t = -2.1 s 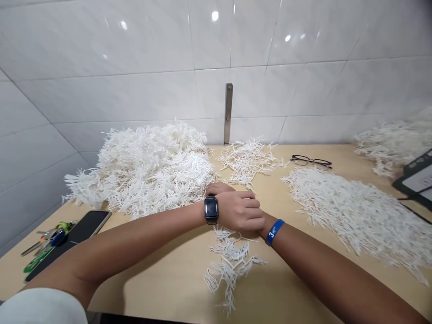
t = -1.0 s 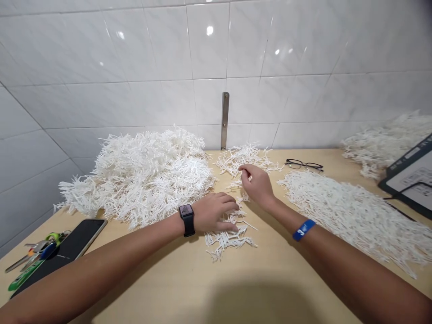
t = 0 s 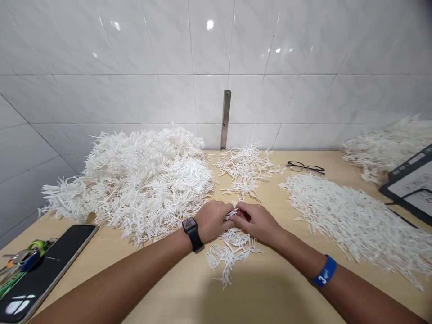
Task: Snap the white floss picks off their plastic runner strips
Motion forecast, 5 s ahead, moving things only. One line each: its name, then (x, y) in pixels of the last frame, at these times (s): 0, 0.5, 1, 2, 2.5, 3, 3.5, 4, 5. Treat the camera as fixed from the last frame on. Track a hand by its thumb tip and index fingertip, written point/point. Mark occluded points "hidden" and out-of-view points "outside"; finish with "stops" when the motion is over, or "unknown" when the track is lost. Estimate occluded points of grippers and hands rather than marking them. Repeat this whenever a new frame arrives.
white plastic runner with floss picks: (232, 241) (233, 238) (231, 232) (230, 245) (222, 254) (220, 253) (221, 248) (222, 249) (221, 236)
left hand: (234, 219)/(228, 218) (234, 213)/(236, 211) (230, 209)/(236, 210) (247, 234)/(230, 236) (252, 232)/(234, 239) (241, 214)/(223, 225) (238, 209)/(230, 222) (241, 217)/(230, 229) (230, 200)/(228, 213)
right hand: (232, 217)/(243, 221) (237, 209)/(244, 219) (239, 205)/(245, 221) (239, 232)/(247, 240) (245, 231)/(252, 237) (258, 202)/(268, 215) (245, 207)/(248, 213) (232, 224)/(240, 234) (317, 178)/(306, 176)

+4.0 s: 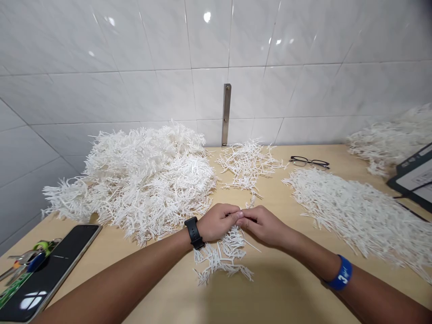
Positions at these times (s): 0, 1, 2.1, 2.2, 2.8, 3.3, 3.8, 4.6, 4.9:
white plastic runner with floss picks: (227, 248) (225, 234) (237, 233) (238, 236) (234, 241) (235, 238) (243, 235) (242, 247) (232, 246)
left hand: (245, 215)/(234, 227) (233, 197)/(231, 211) (240, 212)/(240, 211) (241, 214)/(241, 213) (249, 228)/(238, 223) (241, 208)/(235, 214) (240, 214)/(242, 209) (245, 212)/(239, 221) (246, 210)/(231, 222)
right hand: (236, 222)/(244, 231) (324, 173)/(311, 171) (242, 209)/(253, 222) (239, 213)/(251, 222) (242, 222)/(253, 231) (245, 213)/(250, 224) (260, 205)/(260, 202) (238, 225)/(257, 230) (236, 229)/(255, 234)

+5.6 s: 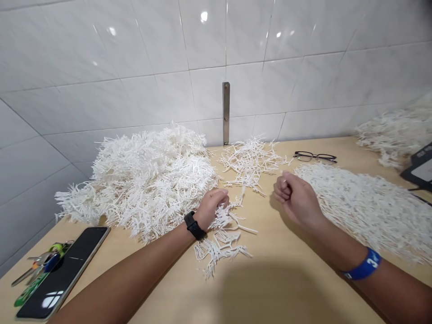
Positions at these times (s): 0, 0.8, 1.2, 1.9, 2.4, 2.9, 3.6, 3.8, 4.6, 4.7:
white plastic runner with floss picks: (224, 230) (222, 228) (224, 230) (226, 229) (229, 231) (232, 231) (232, 236) stops
left hand: (227, 187)/(218, 203) (227, 187)/(218, 201) (227, 188)/(223, 203) (233, 196)/(233, 201) (240, 203)/(241, 207) (234, 213)/(244, 208) (243, 211)/(241, 216) (243, 209)/(241, 212) (245, 211)/(242, 211) (245, 211)/(241, 212)
right hand: (281, 173)/(287, 190) (354, 160)/(344, 153) (324, 166)/(326, 159) (312, 167)/(299, 169) (250, 213)/(255, 217) (247, 217)/(243, 212) (240, 218)/(244, 222) (241, 215)/(244, 221) (240, 222)/(252, 224) (240, 222)/(253, 226)

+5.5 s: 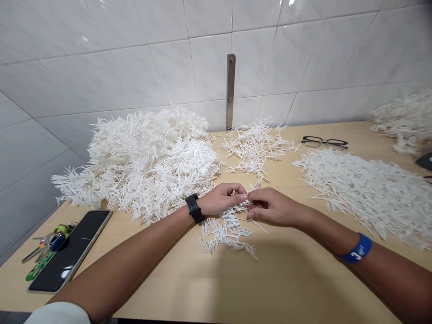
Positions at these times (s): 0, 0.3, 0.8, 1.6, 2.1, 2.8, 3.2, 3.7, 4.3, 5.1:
white plastic runner with floss picks: (229, 223) (229, 224) (234, 224) (227, 227) (227, 231) (226, 218) (229, 218) (229, 222) (225, 226) (224, 236)
left hand: (251, 198)/(244, 202) (251, 197)/(245, 200) (249, 197)/(245, 198) (249, 200)/(240, 208) (252, 208)/(240, 210) (238, 182)/(232, 188) (239, 187)/(245, 187) (247, 185)/(256, 179) (244, 178)/(240, 191) (253, 195)/(239, 206)
right hand: (245, 215)/(255, 214) (243, 208)/(253, 212) (243, 205)/(252, 209) (244, 215)/(261, 220) (255, 224)/(267, 232) (317, 153)/(309, 151) (279, 162)/(277, 180) (245, 201)/(243, 194) (244, 207)/(254, 217) (249, 204)/(261, 213)

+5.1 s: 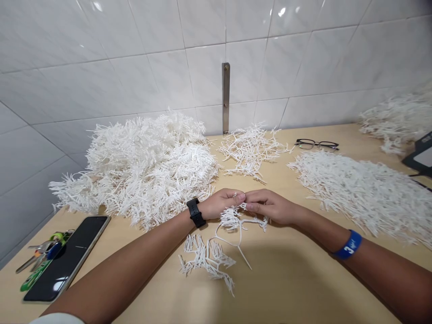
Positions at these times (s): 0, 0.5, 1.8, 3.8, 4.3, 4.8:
white plastic runner with floss picks: (223, 238) (220, 233) (222, 230) (231, 220) (235, 218) (222, 234)
left hand: (250, 196)/(236, 208) (242, 191)/(231, 201) (242, 185)/(230, 198) (249, 191)/(237, 201) stops
right hand: (247, 206)/(258, 215) (258, 186)/(264, 200) (270, 168)/(263, 172) unknown

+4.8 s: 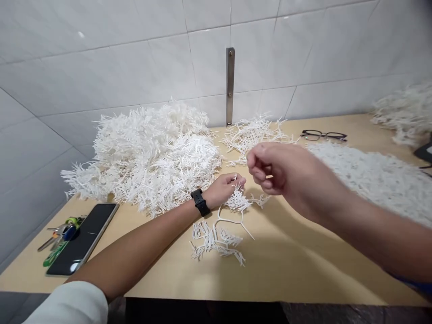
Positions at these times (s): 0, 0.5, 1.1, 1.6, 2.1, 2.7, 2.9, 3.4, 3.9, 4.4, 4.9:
left hand: (251, 178)/(242, 187) (246, 174)/(242, 182) (253, 179)/(244, 189) (253, 182)/(237, 192) (252, 183)/(240, 193) (255, 195)/(239, 201) (253, 196)/(239, 202) (257, 198)/(247, 203) (256, 200)/(234, 201) (249, 182)/(238, 194) (250, 189)/(240, 198)
right hand: (251, 157)/(257, 179) (239, 191)/(244, 194) (247, 181)/(259, 195) (302, 149)/(299, 157) (246, 182)/(255, 189) (249, 191)/(257, 203) (248, 193)/(253, 205) (247, 187)/(258, 198) (250, 192)/(263, 200) (250, 181)/(253, 188) (257, 183)/(255, 185)

